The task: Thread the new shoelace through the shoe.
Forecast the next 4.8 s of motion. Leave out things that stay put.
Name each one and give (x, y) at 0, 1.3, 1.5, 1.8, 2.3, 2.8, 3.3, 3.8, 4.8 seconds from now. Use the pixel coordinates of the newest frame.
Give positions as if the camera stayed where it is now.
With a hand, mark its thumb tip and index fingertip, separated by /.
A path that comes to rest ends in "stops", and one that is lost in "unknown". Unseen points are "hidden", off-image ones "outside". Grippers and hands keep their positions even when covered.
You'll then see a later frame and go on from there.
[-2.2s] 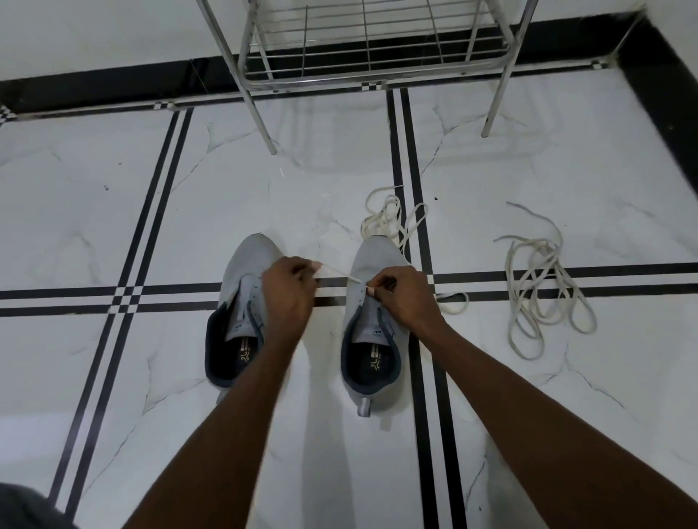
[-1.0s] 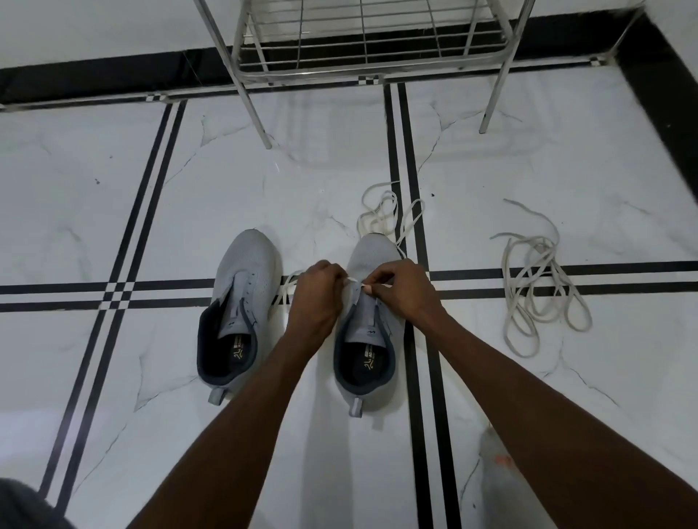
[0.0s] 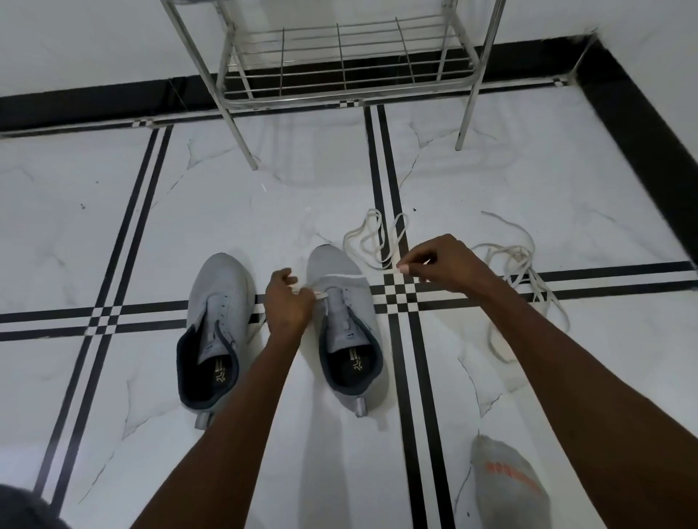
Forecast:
cream flat shoelace: (340, 281) (328, 277) (323, 289) (332, 291) (337, 289) (341, 291) (341, 295) (344, 288) (347, 293)
left hand: (304, 288)/(292, 273) (314, 277)/(316, 277) (322, 284)/(323, 286) (329, 286)/(330, 289) (336, 286)/(336, 289) (336, 290)/(340, 292) (337, 294)/(340, 296) (338, 284)/(335, 289) (347, 300)/(352, 320)
right hand: (401, 269)/(399, 268) (336, 280)/(346, 273) (332, 303)/(349, 296) (348, 291)/(347, 293) (354, 294)/(348, 288) (352, 296)/(348, 291) (350, 297)/(349, 291) (351, 283)/(352, 297) (362, 289)/(364, 294)

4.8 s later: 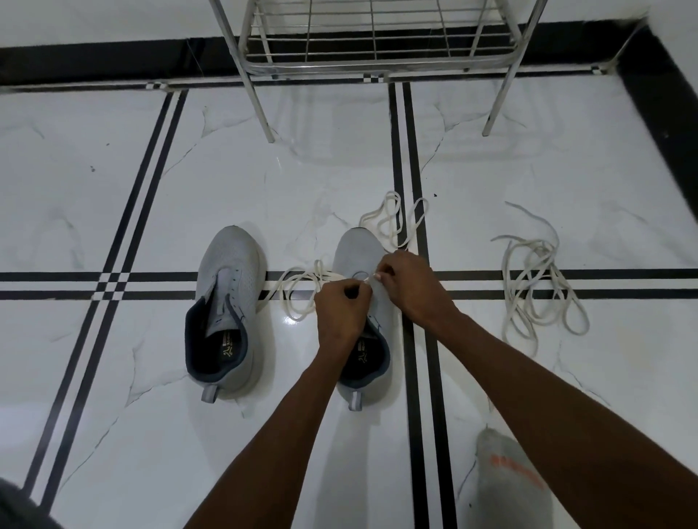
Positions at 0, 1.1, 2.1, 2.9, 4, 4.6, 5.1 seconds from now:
cream flat shoelace: (363, 276) (372, 279) (381, 249) (357, 281) (356, 86) (361, 61) (361, 52)
left hand: (363, 282)/(367, 303) (376, 280)/(377, 297) (379, 266)/(380, 240) (331, 304)/(322, 300) outside outside outside
right hand: (378, 272)/(380, 278) (380, 278)/(380, 265) (385, 243)/(386, 246) (395, 244)/(398, 257) outside outside outside

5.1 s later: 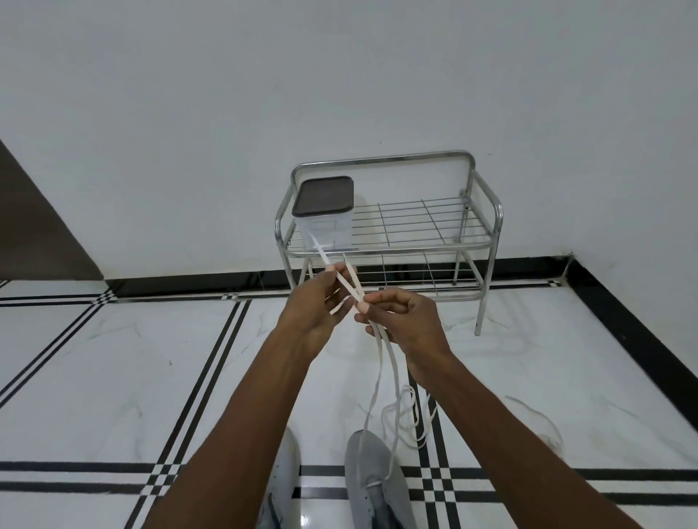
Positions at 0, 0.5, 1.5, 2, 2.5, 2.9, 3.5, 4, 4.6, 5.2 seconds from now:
cream flat shoelace: (382, 344) (370, 298) (375, 476) (377, 478) (382, 477) (390, 473) (385, 473) (387, 475) (374, 475) (375, 473)
grey sneaker with navy lining: (378, 500) (378, 500) (378, 500) (388, 523) (386, 521) (384, 520) (381, 520) (383, 521) (380, 516) (380, 516)
left hand: (333, 271)/(349, 268) (344, 218)/(354, 214) (350, 425)/(351, 427) (366, 471)/(365, 473) (383, 481)/(382, 488) (384, 484)/(387, 487) (384, 477)/(384, 485) (365, 462)/(372, 476) (335, 443)/(342, 461) (343, 449)/(351, 457)
right hand: (362, 304)/(366, 300) (367, 232)/(363, 230) (407, 423)/(407, 426) (388, 467)/(394, 482) (393, 469)/(394, 484) (401, 462)/(414, 470) (395, 463)/(397, 478) (417, 453)/(425, 474) (405, 447)/(412, 460) (406, 454)/(404, 450)

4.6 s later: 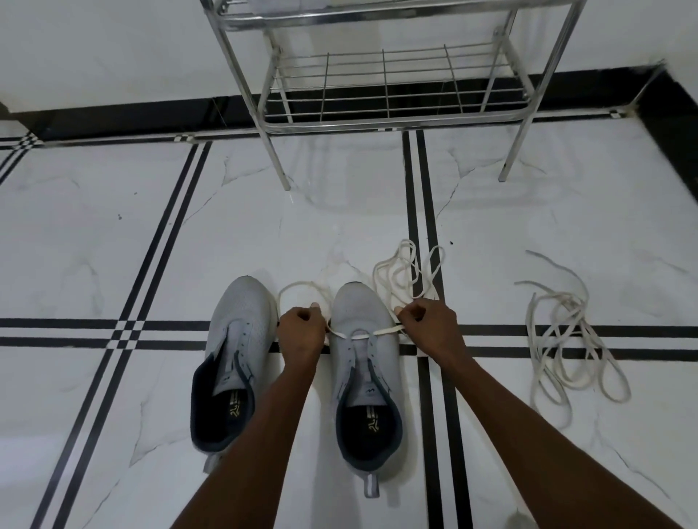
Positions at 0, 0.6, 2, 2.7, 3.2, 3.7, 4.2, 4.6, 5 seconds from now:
cream flat shoelace: (361, 335) (361, 334) outside (360, 285) (362, 332) (358, 335) (357, 332) (355, 335) (362, 333)
left hand: (316, 304)/(324, 322) (323, 310)/(333, 317) outside (296, 117)/(310, 129) (310, 307)/(317, 308) (335, 334)/(342, 355) (344, 320)/(342, 339) (323, 317)/(331, 343) (334, 317)/(332, 337)
right hand: (398, 308)/(406, 320) (399, 315)/(397, 310) outside (360, 113)/(347, 126) (402, 297)/(398, 305) (370, 330)/(380, 334) (368, 342)/(378, 341) (367, 336)/(382, 339) (397, 311)/(403, 315)

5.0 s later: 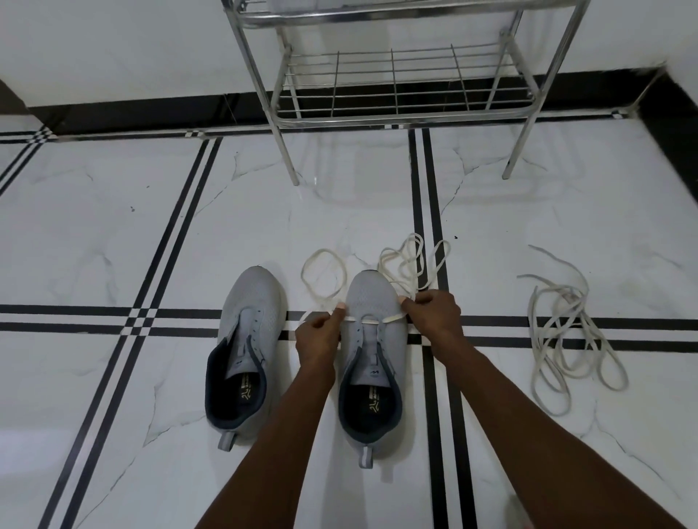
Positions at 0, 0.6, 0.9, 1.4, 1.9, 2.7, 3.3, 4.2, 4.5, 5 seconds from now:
cream flat shoelace: (370, 321) (363, 309) (368, 319) (387, 277) (374, 72) outside outside (369, 300) (368, 304) (355, 308)
grey sneaker with navy lining: (371, 362) (371, 362) (371, 362) (371, 362) (372, 265) hidden hidden hidden (365, 387) (384, 370)
left hand: (343, 304)/(341, 324) (339, 250)/(354, 257) (333, 269)/(348, 274) (333, 208)/(352, 215) outside outside outside (331, 277)/(309, 273) (378, 314)/(358, 308) (344, 314)/(354, 312)
right hand: (404, 300)/(409, 304) (407, 250)/(423, 250) (391, 306)/(406, 325) (403, 202)/(392, 204) outside outside outside (396, 285)/(395, 285) (376, 305)/(374, 304) (368, 313)/(367, 315)

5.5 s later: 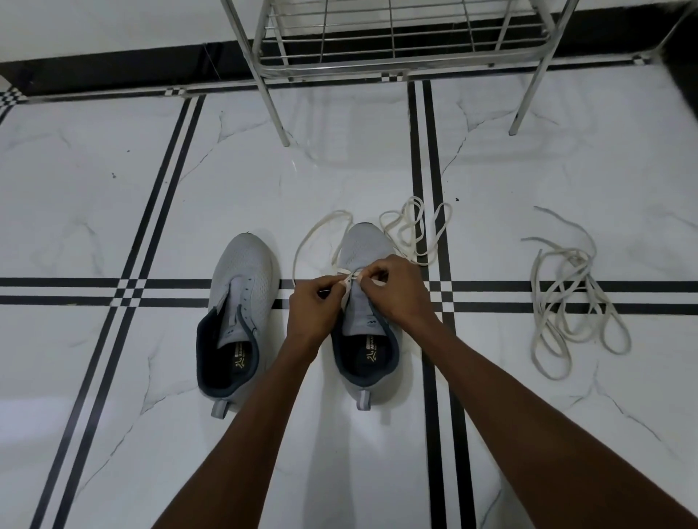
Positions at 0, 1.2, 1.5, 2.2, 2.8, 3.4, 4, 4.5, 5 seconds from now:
cream flat shoelace: (351, 278) (346, 278) (347, 279) (360, 285) (365, 284) (370, 282) (373, 256) (374, 266) (339, 274)
grey sneaker with navy lining: (365, 313) (376, 318) (372, 318) (380, 320) (381, 322) (385, 321) (385, 319) (376, 319) (375, 319)
grey sneaker with navy lining: (236, 319) (236, 319) (205, 331) stops
left hand: (339, 283)/(352, 277) (317, 283)/(322, 284) (328, 288)/(326, 270) (356, 291)/(360, 289) (358, 290)/(361, 291) (343, 268)/(342, 288) (357, 263)/(363, 269) (369, 263)/(363, 253) (292, 277)/(298, 284)
right hand: (363, 277)/(362, 277) (365, 287)/(366, 298) (363, 289)/(364, 296) (365, 289)/(369, 296) (369, 286)/(367, 299) (398, 282)/(398, 280) (395, 219)/(389, 217) (392, 235)/(397, 229) (407, 228)/(417, 229)

